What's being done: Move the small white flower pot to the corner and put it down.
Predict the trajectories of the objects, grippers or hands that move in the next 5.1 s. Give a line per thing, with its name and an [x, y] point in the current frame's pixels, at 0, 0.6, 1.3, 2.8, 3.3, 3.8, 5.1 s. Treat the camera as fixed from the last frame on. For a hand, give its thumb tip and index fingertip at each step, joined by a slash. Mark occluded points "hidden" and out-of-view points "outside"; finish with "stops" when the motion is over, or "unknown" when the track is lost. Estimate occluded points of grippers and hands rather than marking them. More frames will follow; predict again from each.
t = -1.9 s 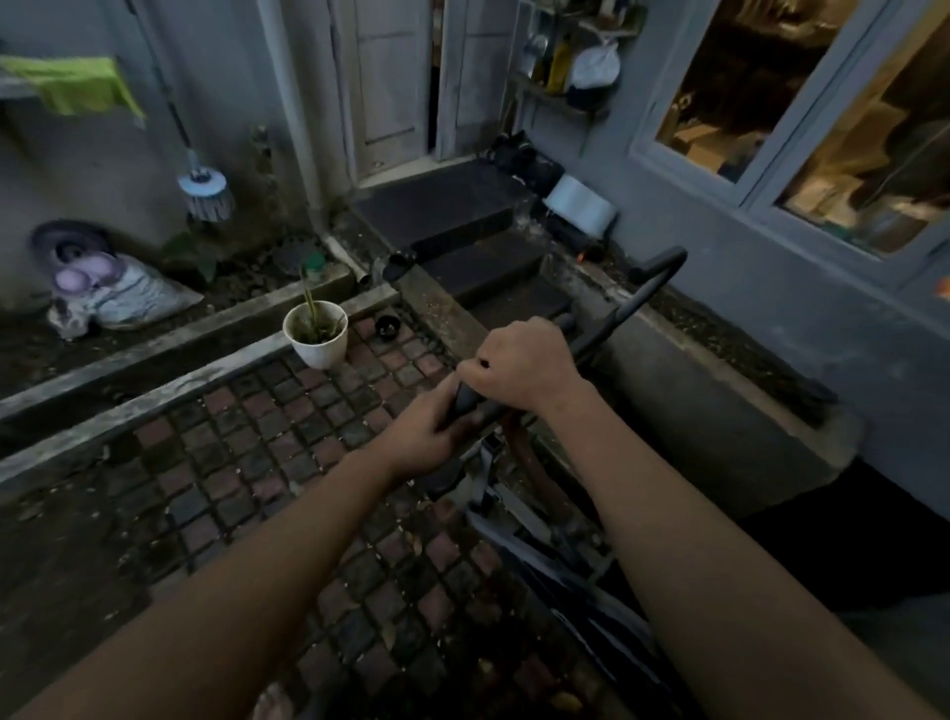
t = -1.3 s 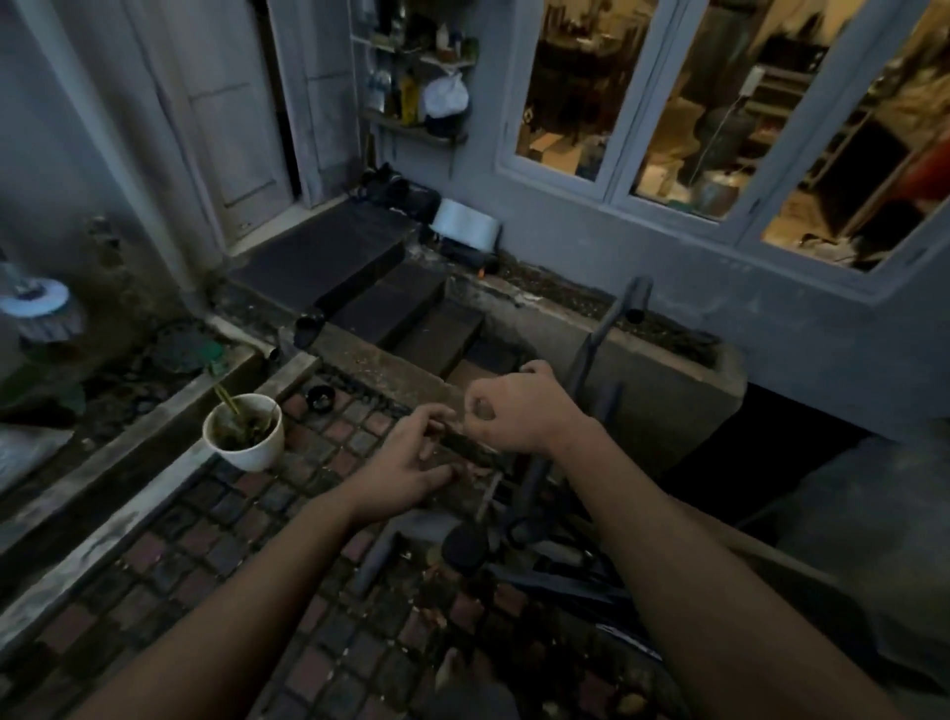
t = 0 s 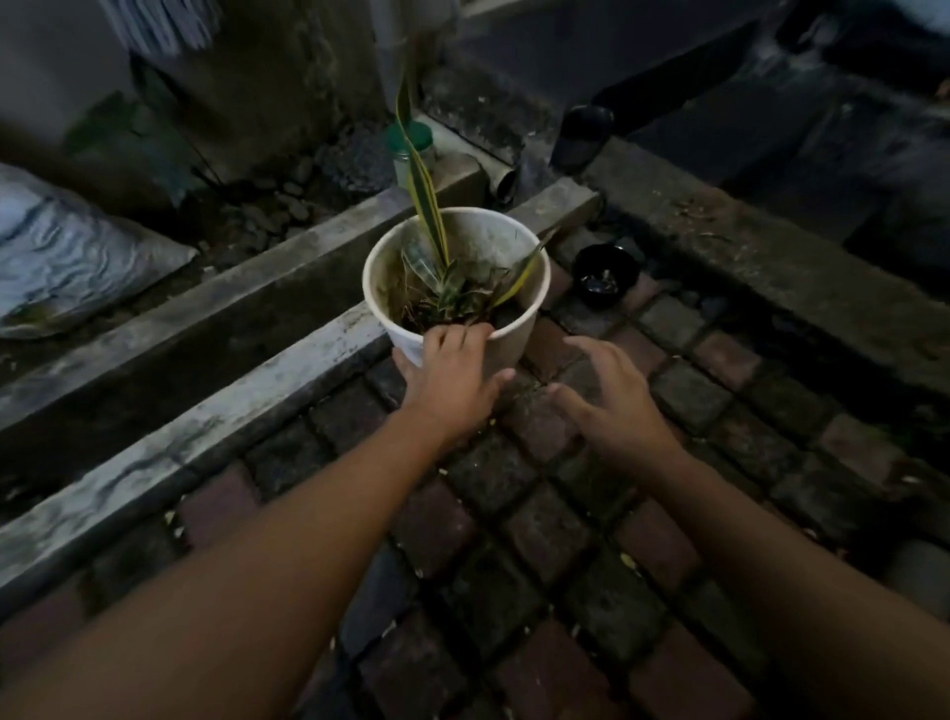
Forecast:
small white flower pot with snake plant: [456, 292] [466, 341] [468, 355] [414, 328] hidden hidden hidden
left hand: [508, 365]/[486, 326] [435, 358]/[442, 360] [464, 424]/[396, 367] [435, 413]/[313, 336] unknown
right hand: [549, 390]/[561, 343] [506, 368]/[517, 361] [483, 387]/[496, 370] [460, 400]/[512, 312] unknown

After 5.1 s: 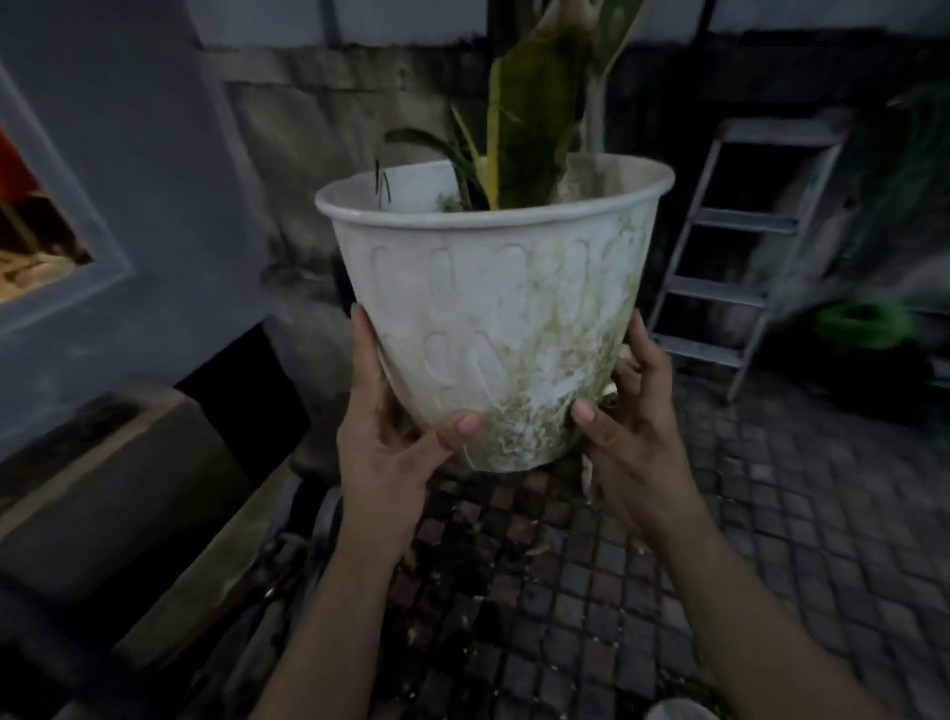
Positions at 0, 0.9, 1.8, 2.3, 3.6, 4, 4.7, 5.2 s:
small white flower pot with snake plant: [497, 301] [757, 230] [682, 365] [653, 420] [629, 450] [634, 451] [627, 451] [622, 448]
left hand: [474, 404]/[362, 303] [714, 252]/[681, 217] [668, 384]/[646, 357] [651, 442]/[627, 416] [625, 481]/[604, 454] [612, 442]/[604, 433] [599, 446]/[616, 431] [595, 440]/[615, 428]
right hand: [571, 400]/[626, 311] [762, 298]/[836, 261] [694, 391]/[708, 385] [663, 444]/[676, 436] [645, 479]/[655, 467] [664, 450]/[663, 444] [653, 434]/[649, 428] [650, 435]/[647, 428]

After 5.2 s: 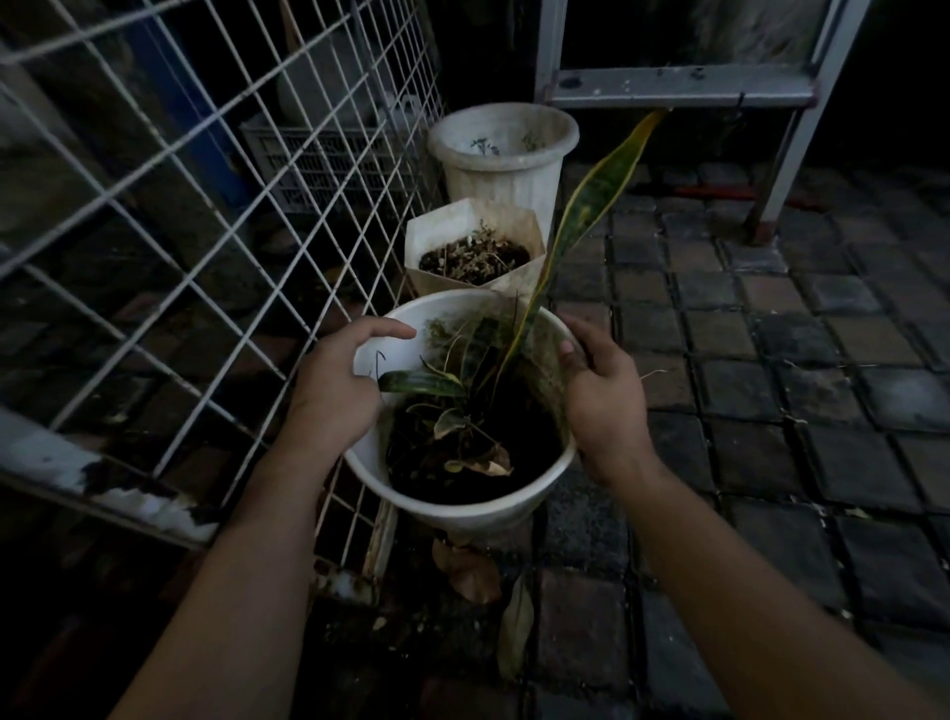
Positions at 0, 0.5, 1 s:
left hand: [350, 399]/[419, 335] [402, 331]/[435, 281] [393, 335]/[413, 291]
right hand: [566, 339]/[555, 315] [556, 334]/[535, 314] [551, 355]/[534, 316]

